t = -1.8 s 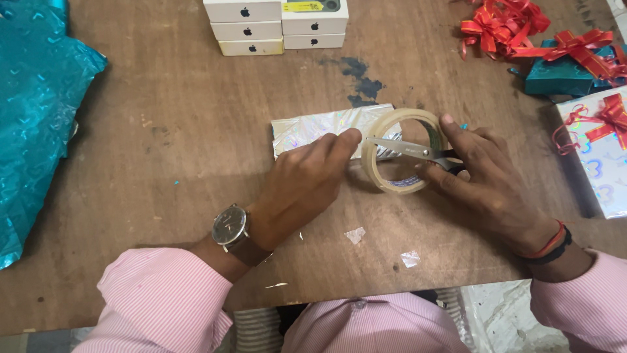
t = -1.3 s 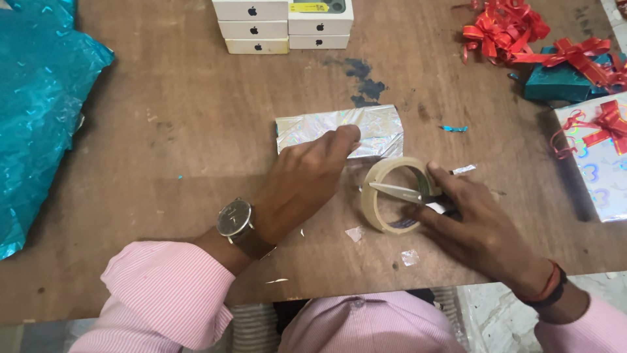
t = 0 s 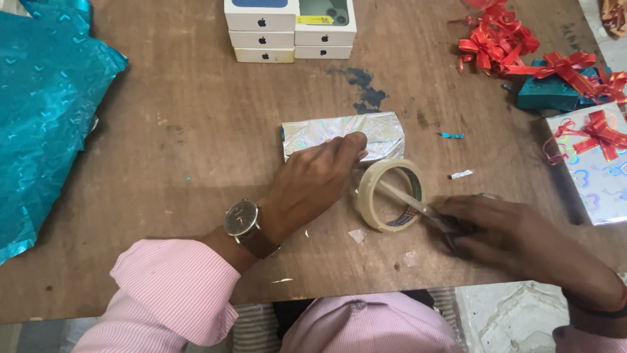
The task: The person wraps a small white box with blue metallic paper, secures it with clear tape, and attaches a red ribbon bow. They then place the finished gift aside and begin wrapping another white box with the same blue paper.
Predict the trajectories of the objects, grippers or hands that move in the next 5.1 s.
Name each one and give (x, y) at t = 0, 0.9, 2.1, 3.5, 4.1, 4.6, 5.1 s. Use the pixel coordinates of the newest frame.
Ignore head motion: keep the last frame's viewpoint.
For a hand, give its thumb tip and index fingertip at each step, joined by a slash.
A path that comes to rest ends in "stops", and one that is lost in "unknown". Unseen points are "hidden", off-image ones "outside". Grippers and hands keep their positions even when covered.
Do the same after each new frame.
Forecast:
roll of clear tape: (390, 195) (390, 195) (390, 195) (448, 132) stops
black-handled scissors: (431, 214) (404, 235) (425, 219) (497, 91) (473, 140) (468, 137) (462, 161)
left hand: (359, 156)/(357, 141) (361, 159)/(359, 144) (362, 151)/(352, 143) (364, 153)/(352, 144) (363, 152)/(350, 149) (363, 155)/(350, 153) (382, 186)/(356, 149)
right hand: (458, 246)/(439, 203) (456, 260)/(380, 258) (399, 238)/(410, 236) (479, 120)/(499, 100) (467, 161)/(479, 120) (479, 169)/(466, 133) (421, 161)/(411, 157)

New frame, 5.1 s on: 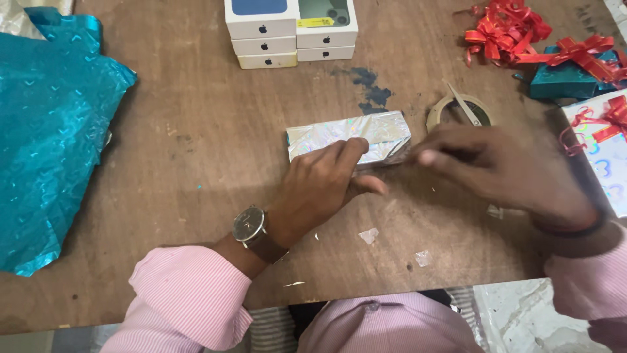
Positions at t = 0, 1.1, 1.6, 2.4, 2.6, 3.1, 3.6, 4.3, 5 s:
left hand: (386, 187)/(359, 151) (373, 173)/(360, 145) (348, 133)/(340, 119) (330, 120)/(327, 114) (331, 119)/(327, 113) (333, 122)/(328, 116) (335, 123)/(330, 121) (338, 124)/(331, 123) (347, 124)/(337, 122)
right hand: (426, 159)/(416, 156) (422, 175)/(418, 180) (383, 140)/(381, 133) (350, 142)/(349, 138) (347, 143)/(357, 137) (348, 147)/(365, 134) (351, 144)/(381, 129) (353, 151)/(386, 135) (350, 212)/(350, 135)

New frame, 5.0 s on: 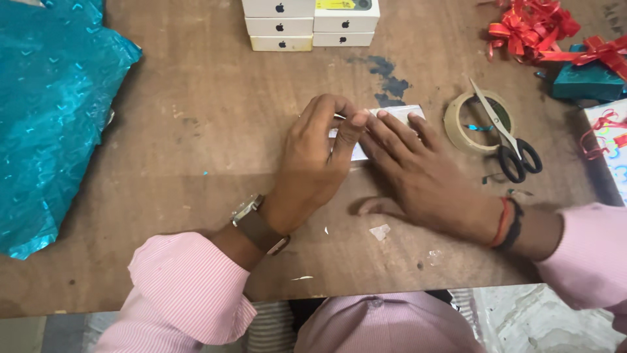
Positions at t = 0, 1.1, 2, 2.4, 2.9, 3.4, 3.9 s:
small box wrapped in silver foil paper: (364, 133) (432, 109) (453, 131) (429, 110) (434, 123) (458, 130) (448, 129)
left hand: (365, 116)/(353, 113) (418, 150)/(426, 75) (393, 134)/(424, 102) (383, 120)/(415, 89) (383, 140)/(413, 92) (421, 143)/(425, 124) (420, 154)/(440, 129)
right hand: (360, 207)/(364, 127) (422, 151)/(421, 122) (435, 144)/(488, 88) (433, 150)/(467, 117) (455, 155)/(528, 105) (454, 143)/(512, 121) (449, 151)/(490, 126)

